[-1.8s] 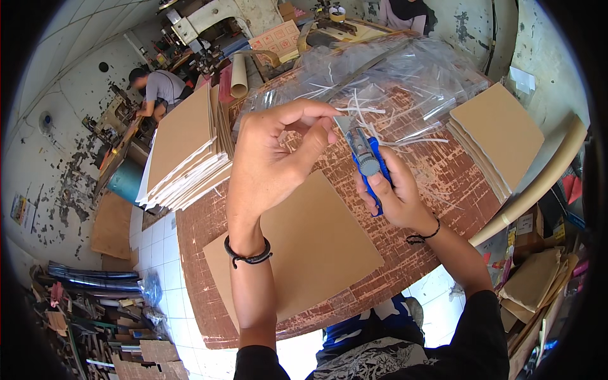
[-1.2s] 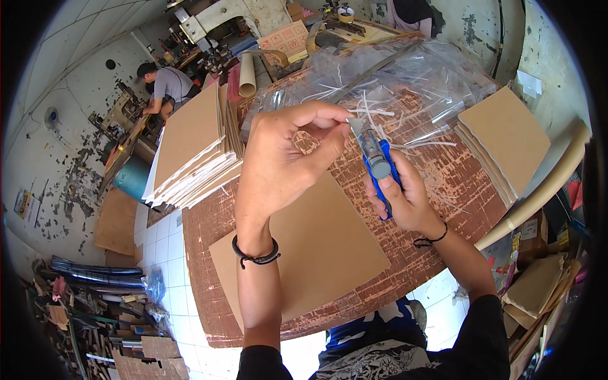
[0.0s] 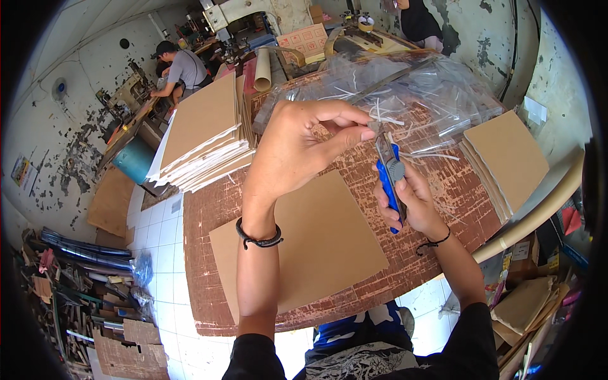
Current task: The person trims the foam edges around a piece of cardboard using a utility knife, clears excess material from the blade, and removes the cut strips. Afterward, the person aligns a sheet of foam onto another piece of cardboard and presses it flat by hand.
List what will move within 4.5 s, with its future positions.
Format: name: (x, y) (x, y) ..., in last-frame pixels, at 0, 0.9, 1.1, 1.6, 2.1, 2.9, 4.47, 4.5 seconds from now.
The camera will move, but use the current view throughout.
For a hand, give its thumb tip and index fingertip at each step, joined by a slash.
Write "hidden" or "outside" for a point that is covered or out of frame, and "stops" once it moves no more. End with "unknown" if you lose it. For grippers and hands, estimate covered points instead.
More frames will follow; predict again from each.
blue utility knife: (390, 175) (388, 179) (388, 180) (389, 178) (393, 163) (453, 136) (542, 250) (548, 253)
left hand: (363, 133)/(364, 121) (346, 120)/(355, 114) (318, 129)/(325, 121) (226, 191)/(253, 171) (230, 117)/(249, 122) (247, 105)/(255, 91) (331, 197)/(331, 172) (326, 204)/(324, 176)
right hand: (401, 177)/(373, 160) (397, 179)/(373, 170) (398, 181)/(372, 168) (397, 181)/(374, 165) (393, 168)/(377, 152) (456, 130)/(451, 120) (544, 258)/(549, 239) (552, 263)/(553, 242)

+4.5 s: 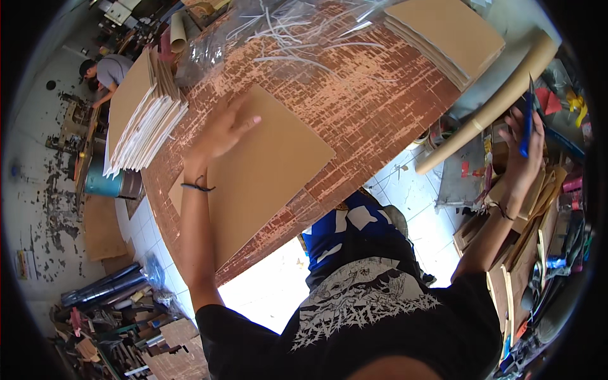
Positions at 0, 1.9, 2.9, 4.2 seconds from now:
blue utility knife: (527, 121) hidden (527, 143) (477, 196)
left hand: (258, 121)/(250, 96) (290, 124)/(287, 109) (470, 176)/(476, 181) (343, 243)/(326, 234)

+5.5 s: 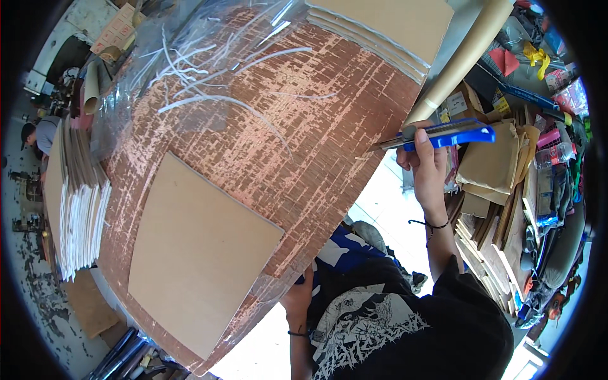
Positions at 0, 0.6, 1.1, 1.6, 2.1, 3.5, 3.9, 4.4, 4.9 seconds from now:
blue utility knife: (445, 136) (438, 164) (442, 165) (443, 167) (457, 167) (446, 193) (436, 193) (428, 200) (430, 194)
left hand: (314, 267)/(281, 257) (308, 265)/(272, 256) (309, 265)/(274, 256) (310, 264)/(286, 257) (310, 266)/(278, 259) (314, 284)/(289, 277) (313, 292)/(289, 284) (312, 286)/(290, 278) (310, 273)/(290, 260)
right hand: (416, 131)/(406, 131) (393, 161)/(397, 142) (402, 155)/(407, 139) (399, 163)/(407, 142) (450, 157)/(436, 143) (426, 198)/(433, 161) (383, 201)/(414, 164) (396, 201)/(416, 175) (388, 190)/(404, 170)

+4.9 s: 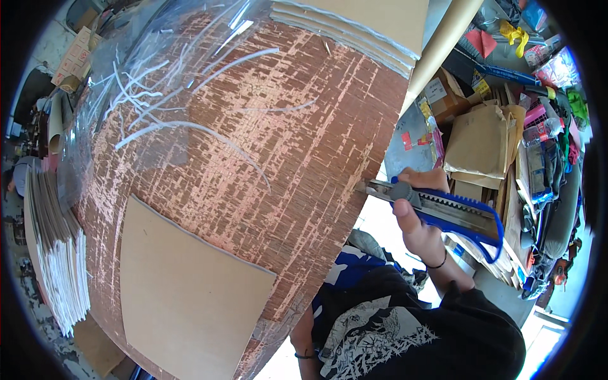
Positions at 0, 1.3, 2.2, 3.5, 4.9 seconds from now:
blue utility knife: (437, 207) (444, 219) (423, 260) (445, 152) (426, 196)
brown cardboard sheet with foam backing: (190, 291) (190, 291) (190, 291) (190, 291) (187, 307)
left hand: (309, 292)/(286, 284) (308, 287)/(270, 283) (375, 258)/(377, 248) (355, 286)/(350, 265) (257, 362)/(232, 350)
right hand: (389, 209)/(403, 182) (421, 222)/(428, 192) (401, 272)/(409, 247) (396, 162)/(397, 142) (375, 200)/(370, 159)

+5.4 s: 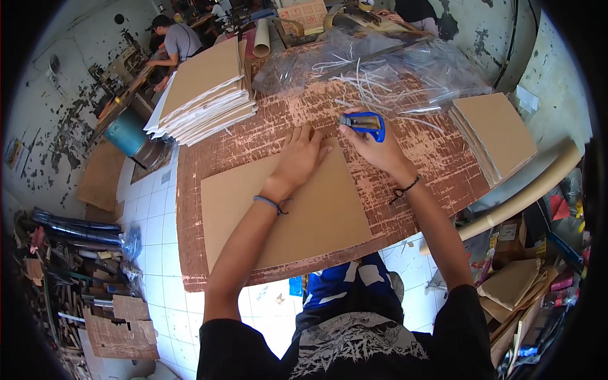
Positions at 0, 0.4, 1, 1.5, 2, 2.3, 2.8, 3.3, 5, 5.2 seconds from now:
blue utility knife: (364, 123) (369, 135) (361, 149) (362, 149) (361, 153) (364, 155) (376, 177) (374, 149) (386, 196) (386, 170)
left hand: (325, 147)/(321, 135) (326, 151)/(327, 140) (329, 152)/(326, 142) (332, 155)/(326, 138) (332, 155)/(326, 139) (333, 155)/(327, 140) (338, 163)/(327, 138) (342, 171)/(328, 139) (346, 182)/(328, 138) (346, 181)/(326, 137)
right hand: (343, 128)/(347, 115) (345, 138)/(348, 125) (343, 149)/(344, 132) (344, 143)/(344, 133) (345, 146)/(344, 134) (347, 149)/(347, 137) (357, 169)/(359, 157) (353, 143)/(353, 129) (364, 186)/(366, 172) (362, 161)/(364, 149)

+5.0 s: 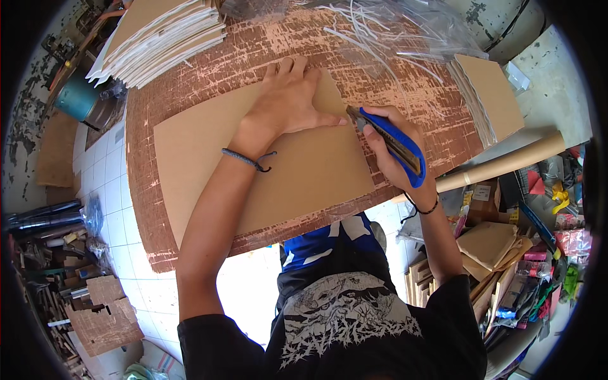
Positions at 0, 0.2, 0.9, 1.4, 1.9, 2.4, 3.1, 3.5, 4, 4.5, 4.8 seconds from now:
blue utility knife: (392, 142) (394, 112) (375, 95) (403, 147) (384, 107) (367, 93) (408, 179) (384, 99) (372, 93) (400, 155) (406, 190)
right hand: (367, 128)/(369, 112) (366, 98)/(368, 85) (349, 86)/(349, 72) (377, 133)/(377, 115) (359, 95)/(360, 77) (346, 85)/(346, 69) (384, 166)/(385, 146) (360, 86)/(362, 70) (348, 84)/(349, 68) (374, 143)/(374, 124) (382, 173)/(385, 153)

